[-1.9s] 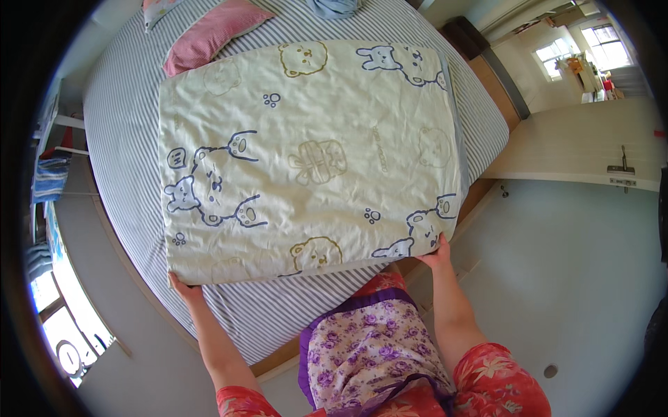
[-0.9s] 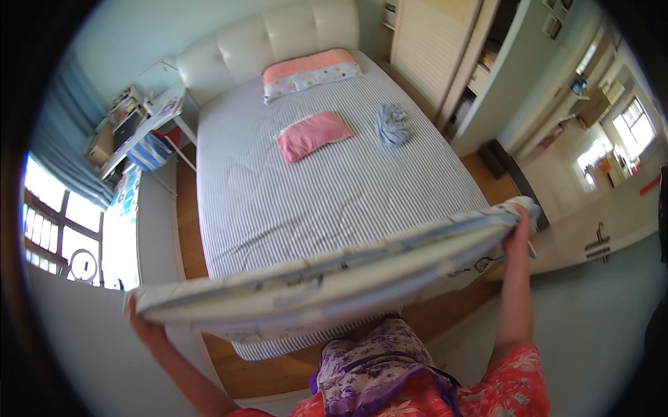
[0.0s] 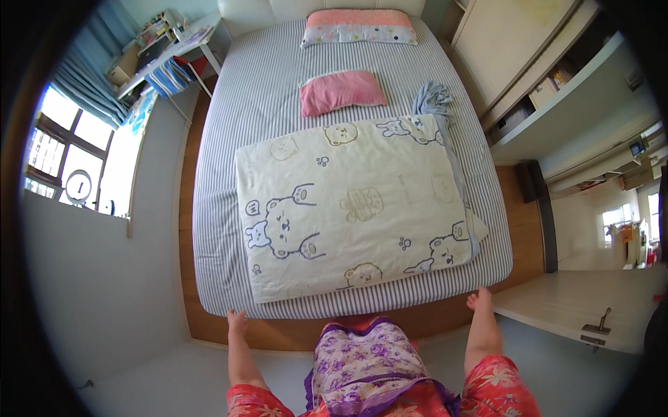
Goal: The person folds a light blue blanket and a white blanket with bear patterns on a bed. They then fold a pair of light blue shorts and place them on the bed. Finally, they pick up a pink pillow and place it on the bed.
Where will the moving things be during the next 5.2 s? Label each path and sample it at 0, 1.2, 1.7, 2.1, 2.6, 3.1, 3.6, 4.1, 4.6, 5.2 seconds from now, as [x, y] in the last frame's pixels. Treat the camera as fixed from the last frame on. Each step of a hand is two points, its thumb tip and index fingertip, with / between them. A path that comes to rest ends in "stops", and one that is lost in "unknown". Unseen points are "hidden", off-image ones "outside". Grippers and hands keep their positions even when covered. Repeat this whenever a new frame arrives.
white bear-patterned blanket: [355, 206] [357, 212] [363, 210] [358, 210] [370, 212] [360, 212] [347, 208] [346, 213] [346, 208] [401, 154]
left hand: [239, 312]/[235, 311] [300, 294]/[291, 283] [448, 267]/[450, 250] [409, 203]/[397, 199] [411, 232]/[405, 224] [419, 285]/[420, 270] [435, 249]/[427, 253] [453, 214]/[446, 229] [451, 221]/[445, 222] unknown
right hand: [473, 283]/[472, 283] [449, 273]/[449, 274] [456, 265]/[458, 261] [462, 250]/[460, 251] [465, 275]/[463, 276] [454, 267]/[460, 267] [457, 271]/[462, 268] [454, 277]/[447, 279] [441, 262]/[436, 265] [621, 184]/[622, 185]

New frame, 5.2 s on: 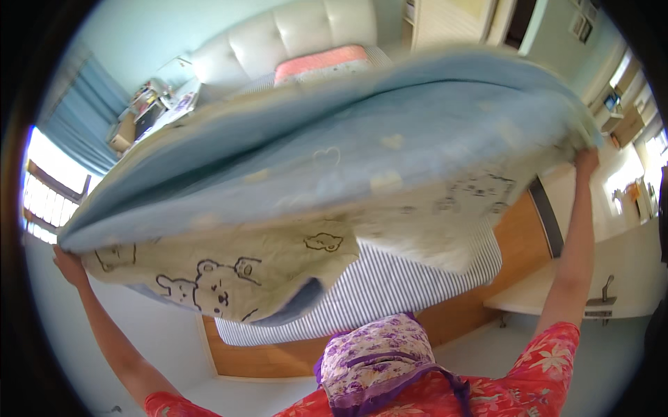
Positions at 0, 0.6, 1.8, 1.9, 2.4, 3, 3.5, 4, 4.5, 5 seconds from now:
white bear-patterned blanket: [334, 182] [346, 273] [339, 246] [339, 242] [347, 237] [357, 254] [329, 264] [305, 264] [310, 261] [335, 248]
left hand: [66, 246]/[60, 241] [102, 323]/[97, 316] [187, 364]/[185, 367] [195, 377]/[194, 377] [288, 315]/[297, 316] [281, 332]/[286, 332] [236, 333]/[242, 328] [212, 340]/[214, 340] [209, 335]/[216, 334] [212, 287]/[211, 287]
right hand: [569, 140]/[573, 141] [581, 172]/[587, 159] [537, 260]/[534, 261] [527, 287]/[525, 285] [461, 270]/[459, 274] [487, 281]/[490, 282] [473, 287]/[480, 291] [424, 286]/[427, 273] [425, 287]/[428, 273] [421, 289]/[423, 279]

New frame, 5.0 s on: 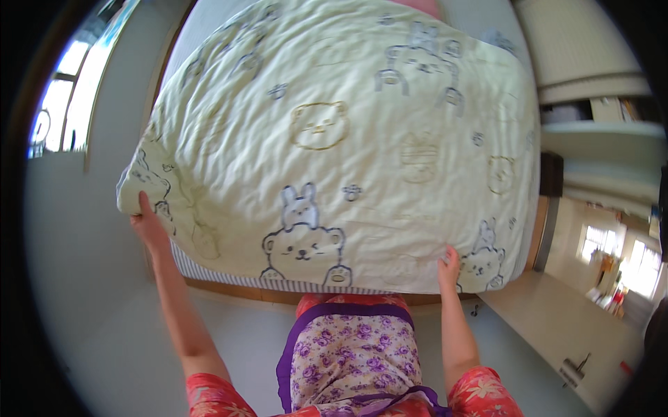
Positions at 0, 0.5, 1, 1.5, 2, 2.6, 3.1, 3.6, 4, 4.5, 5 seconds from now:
white bear-patterned blanket: [350, 151] [439, 177] [411, 171] [417, 171] [314, 144] [324, 152] [330, 154] [336, 156] [337, 159] [341, 158] [341, 163]
left hand: [143, 193]/[143, 190] [512, 297]/[527, 277] [308, 235]/[288, 228] [325, 262]/[318, 255] [131, 178]/[123, 146] [305, 287]/[312, 283] [254, 291]/[263, 283] [245, 294]/[257, 288] [252, 291]/[261, 284] [249, 295]/[256, 290] [248, 298]/[253, 292]
right hand: [440, 260]/[447, 248] [492, 274]/[490, 261] [494, 276]/[495, 276] [493, 276]/[493, 274] [362, 345]/[361, 339] [401, 110]/[412, 99] [487, 181]/[501, 174] [502, 173]/[497, 170] [493, 181]/[487, 175] [494, 175]/[494, 164] [504, 178]/[503, 175]

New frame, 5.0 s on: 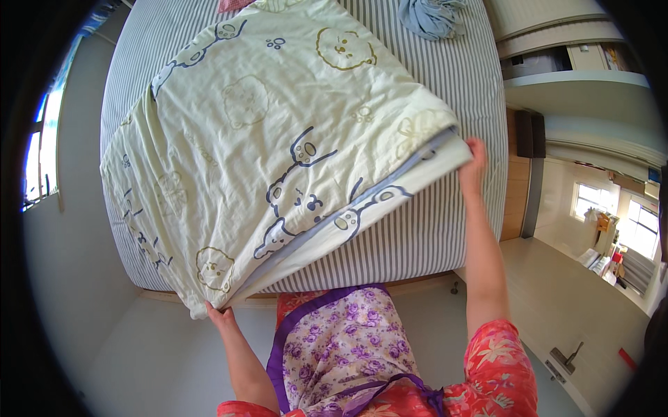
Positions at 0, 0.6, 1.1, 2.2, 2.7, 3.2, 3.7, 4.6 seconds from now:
white bear-patterned blanket: [271, 151] [264, 156] [261, 157] [188, 271] [228, 285] [256, 212] [293, 174] [292, 155]
left hand: [204, 299]/[209, 293] [207, 287]/[217, 280] [200, 305]/[209, 295] [82, 354]/[81, 338] unknown
right hand: [465, 148]/[465, 143] [443, 144]/[435, 145] [465, 158]/[459, 155] [626, 210]/[607, 170] unknown

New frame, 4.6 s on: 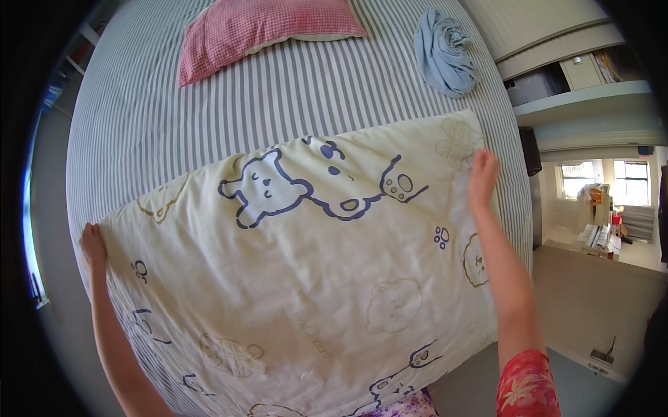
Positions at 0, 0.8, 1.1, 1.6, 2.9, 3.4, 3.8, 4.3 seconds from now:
white bear-patterned blanket: [308, 271] [309, 271] [314, 266] [330, 274] [315, 268] [333, 329] outside outside
left hand: [94, 224]/[95, 230] [172, 227]/[164, 193] [103, 258]/[89, 243] [214, 378]/[197, 367] [229, 403]/[233, 388] outside unknown
right hand: [473, 159]/[484, 151] [378, 198]/[378, 179] [531, 175]/[538, 172] [471, 295]/[474, 281] [484, 326]/[470, 320] [561, 334]/[552, 318] unknown

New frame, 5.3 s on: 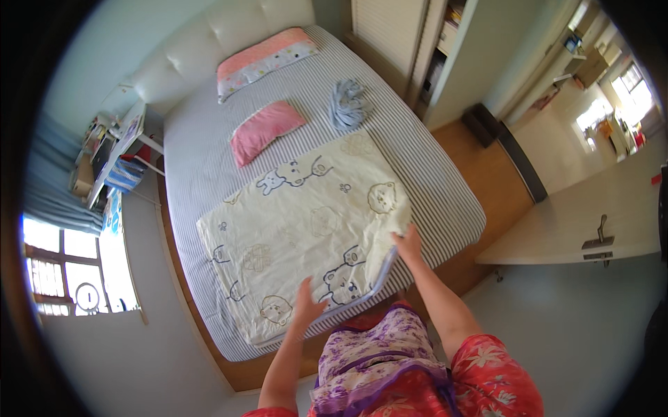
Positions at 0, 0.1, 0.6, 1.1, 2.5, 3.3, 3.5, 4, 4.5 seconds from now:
white bear-patterned blanket: [303, 235] [294, 234] [321, 209] [330, 220] [141, 276] [168, 391] outside [201, 226] [91, 301]
left hand: [318, 303]/[301, 284] [352, 279]/[335, 255] [345, 219]/[337, 208] [379, 241]/[379, 226] unknown
right hand: [390, 235]/[400, 228] [362, 240]/[372, 228] [340, 260]/[344, 254] [357, 286]/[354, 284] unknown

